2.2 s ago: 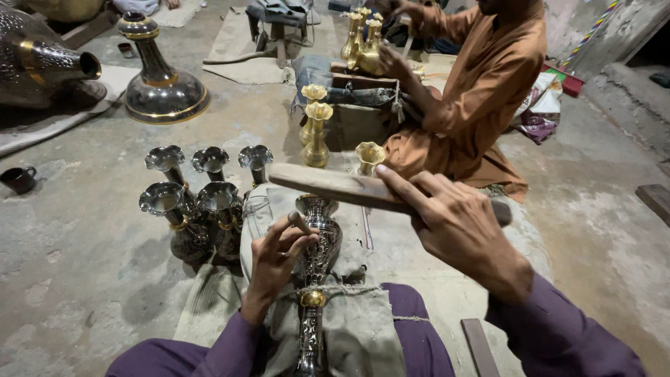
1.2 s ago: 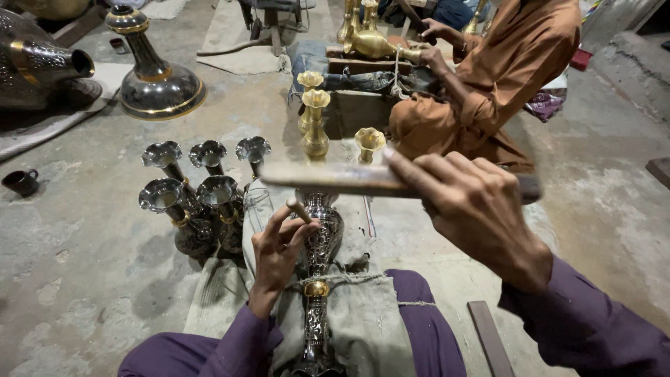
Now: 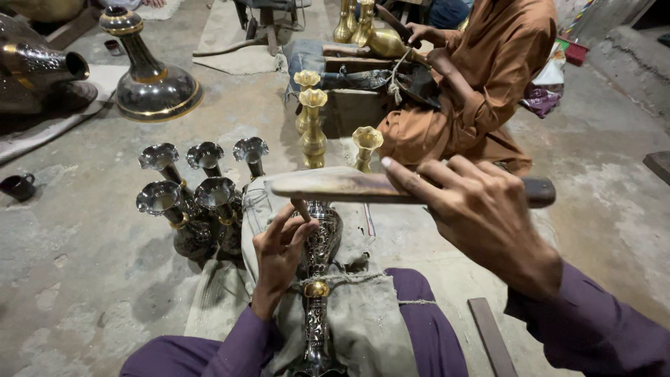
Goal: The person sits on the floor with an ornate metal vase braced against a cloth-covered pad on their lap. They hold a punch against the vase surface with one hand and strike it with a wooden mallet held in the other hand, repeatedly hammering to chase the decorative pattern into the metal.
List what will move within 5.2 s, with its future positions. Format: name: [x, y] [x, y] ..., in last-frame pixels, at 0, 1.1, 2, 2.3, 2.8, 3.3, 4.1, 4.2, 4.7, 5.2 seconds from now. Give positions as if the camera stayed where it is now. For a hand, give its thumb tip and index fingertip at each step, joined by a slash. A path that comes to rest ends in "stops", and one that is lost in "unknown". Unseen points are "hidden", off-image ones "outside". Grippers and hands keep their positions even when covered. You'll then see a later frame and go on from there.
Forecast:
flat wooden mallet: [408, 188] [347, 172] [332, 359] [330, 368] [435, 276] [408, 254] [400, 257] [416, 262] [423, 271] [393, 267]
small metal punch: [303, 212] [303, 211] [235, 215] [266, 201] [340, 231] [346, 236] [345, 237] [346, 238] [346, 241] [345, 244]
left hand: [310, 225]/[299, 200] [307, 226]/[299, 201] [251, 235]/[237, 209] [274, 224]/[268, 194] [331, 244]/[351, 222] [331, 250]/[353, 226] [330, 252]/[352, 228] [329, 253]/[351, 229] [330, 252]/[352, 233] [328, 254]/[350, 236]
right hand: [422, 192]/[391, 162] [394, 198]/[366, 155] [321, 358]/[317, 346] [339, 363]/[335, 347] [369, 308]/[381, 298] [392, 278]/[404, 270] [413, 283]/[420, 263] [413, 284]/[420, 264] [411, 286]/[415, 273] [410, 292]/[415, 273]

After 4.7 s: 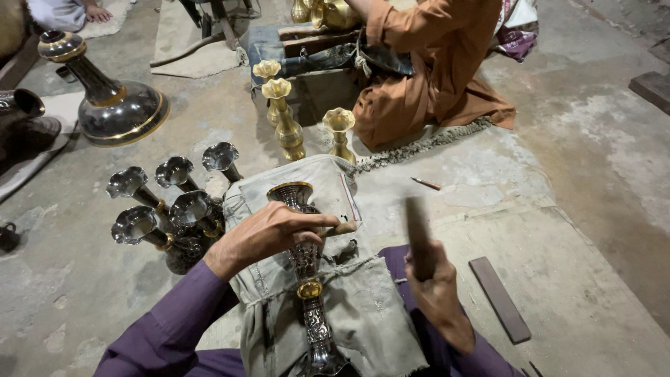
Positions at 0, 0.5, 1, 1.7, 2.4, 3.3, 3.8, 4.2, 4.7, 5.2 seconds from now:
flat wooden mallet: [420, 243] [389, 245] [391, 243] [405, 253] [394, 250] [394, 227] [385, 240] [410, 219] [401, 213] [392, 233]
small metal punch: [335, 229] [335, 233] [334, 235] [336, 236] [336, 236] [337, 224] [341, 240] [325, 205] [342, 229] [343, 231]
left hand: [320, 244]/[340, 220] [319, 246]/[338, 223] [319, 246]/[341, 224] [319, 247]/[340, 226] [320, 246]/[343, 225] [322, 241]/[340, 213] [319, 239]/[345, 228] [319, 226]/[335, 196] [326, 238]/[345, 219] [324, 240]/[349, 221]
right hand: [411, 260]/[413, 246] [410, 266]/[412, 246] [412, 267]/[414, 247] [412, 272]/[414, 255] [413, 273]/[415, 254] [413, 260]/[414, 236] [404, 260]/[407, 246] [400, 262]/[405, 240] [392, 256]/[406, 235] [400, 244]/[404, 239]

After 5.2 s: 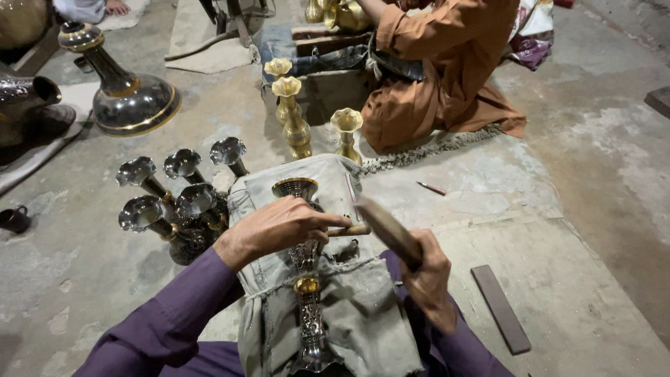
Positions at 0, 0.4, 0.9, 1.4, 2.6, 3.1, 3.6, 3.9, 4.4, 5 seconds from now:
flat wooden mallet: [395, 236] [413, 252] [397, 224] [410, 236] [429, 239] [422, 246] [398, 242] [407, 241] [405, 238] [388, 195]
small metal punch: [345, 231] [350, 236] [342, 222] [341, 223] [347, 226] [348, 228] [348, 229] [348, 231] [332, 218] [294, 224]
left hand: [326, 239]/[352, 221] [326, 238]/[353, 224] [326, 238]/[344, 211] [323, 237]/[343, 213] [322, 233]/[347, 216] [326, 238]/[346, 219] [326, 238]/[348, 221] [325, 237]/[350, 220] [311, 225]/[331, 210] [303, 244]/[291, 216]
right hand: [402, 248]/[406, 242] [403, 257]/[404, 251] [407, 254]/[406, 225] [404, 256]/[409, 240] [409, 263]/[413, 244] [408, 262]/[414, 246] [412, 262]/[413, 246] [412, 261]/[415, 244] [421, 271]/[417, 244] [377, 251]/[382, 225]

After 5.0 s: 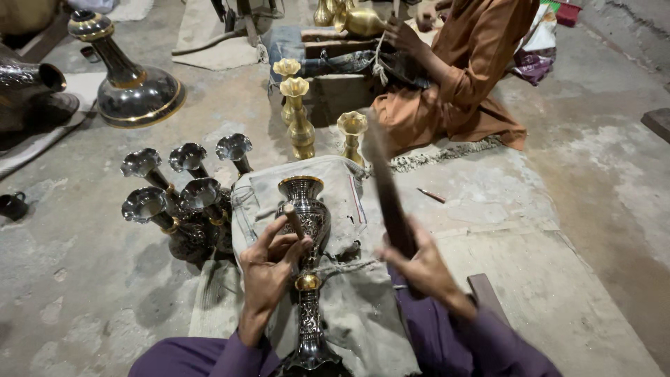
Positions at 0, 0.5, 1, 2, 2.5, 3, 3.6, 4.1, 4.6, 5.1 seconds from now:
flat wooden mallet: [389, 199] [360, 198] [360, 191] [367, 192] [366, 193] [365, 193] [368, 187] [336, 152] [334, 148] [332, 271]
small metal punch: [295, 223] [302, 220] [301, 220] [303, 221] [304, 221] [306, 219] [301, 220] [296, 218] [296, 217] [241, 253]
left hand: [304, 244]/[293, 215] [307, 240]/[297, 213] [308, 240]/[296, 210] [307, 241]/[298, 211] [306, 240]/[299, 211] [309, 239]/[300, 209] [301, 240]/[298, 209] [307, 237]/[290, 211] [304, 236]/[290, 210] [272, 268]/[257, 246]
right hand: [376, 254]/[382, 228] [396, 210]/[367, 178] [390, 200]/[356, 164] [396, 201]/[364, 160] [397, 202]/[364, 163] [398, 207]/[365, 162] [401, 205]/[366, 162] [376, 180]/[345, 140] [377, 176]/[344, 140] [368, 302]/[352, 280]

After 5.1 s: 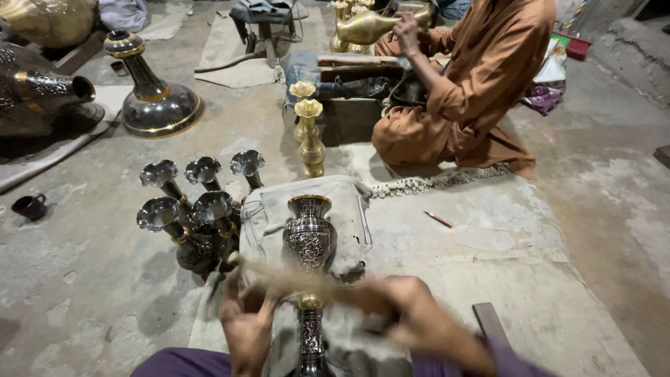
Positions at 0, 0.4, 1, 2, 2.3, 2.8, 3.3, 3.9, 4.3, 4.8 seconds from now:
flat wooden mallet: [335, 291] [381, 366] [382, 284] [368, 218] [358, 216] [367, 216] [387, 220] [395, 215] [400, 220] [402, 216]
small metal punch: [246, 267] [279, 302] [279, 262] [301, 251] [302, 252] [304, 252] [306, 251] [307, 248] stops
left hand: [275, 284]/[262, 260] [298, 314]/[275, 293] [291, 279]/[271, 249] [309, 267]/[295, 241] [308, 269]/[295, 244] [309, 267]/[296, 241] [309, 268]/[297, 241] [311, 266]/[300, 239] [314, 265]/[302, 236] [316, 262]/[308, 237]
right hand: [370, 325]/[355, 301] outside/[334, 369] [359, 326]/[363, 300] [403, 231]/[373, 199] [398, 224]/[366, 195] [401, 223]/[373, 195] [412, 220]/[382, 193] [423, 219]/[391, 192] [423, 223]/[391, 187] [423, 219]/[390, 186]

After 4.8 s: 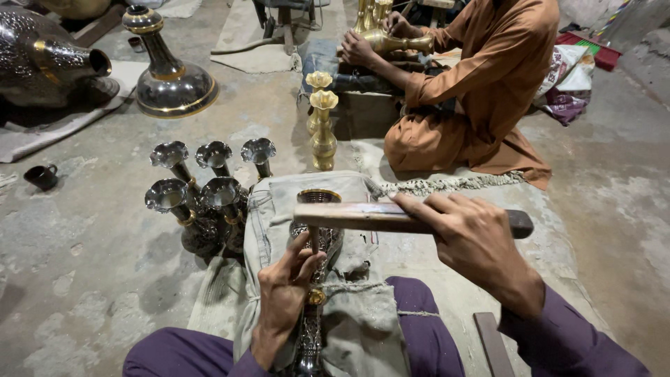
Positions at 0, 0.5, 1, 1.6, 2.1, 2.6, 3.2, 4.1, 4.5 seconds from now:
flat wooden mallet: [410, 219] [413, 215] [361, 194] [392, 203] [418, 244] [408, 258] [407, 271] [409, 264] [384, 271]
small metal punch: [314, 240] [302, 241] [301, 242] [277, 231] [335, 246] [344, 252] [350, 258] [346, 246] [352, 252]
left hand: [319, 258]/[313, 231] [309, 256]/[298, 230] [313, 257]/[300, 234] [291, 241]/[278, 219] [322, 259]/[344, 235] [328, 263]/[351, 242] [334, 266]/[354, 248] [332, 260]/[352, 237] [335, 266]/[356, 242]
right hand: [432, 223]/[401, 187] [437, 217]/[397, 189] [402, 200]/[363, 171] [416, 244]/[402, 214] [373, 302]/[383, 291] [387, 293]/[400, 281] [398, 285]/[406, 282] [401, 292]/[412, 278] [405, 305]/[405, 267]

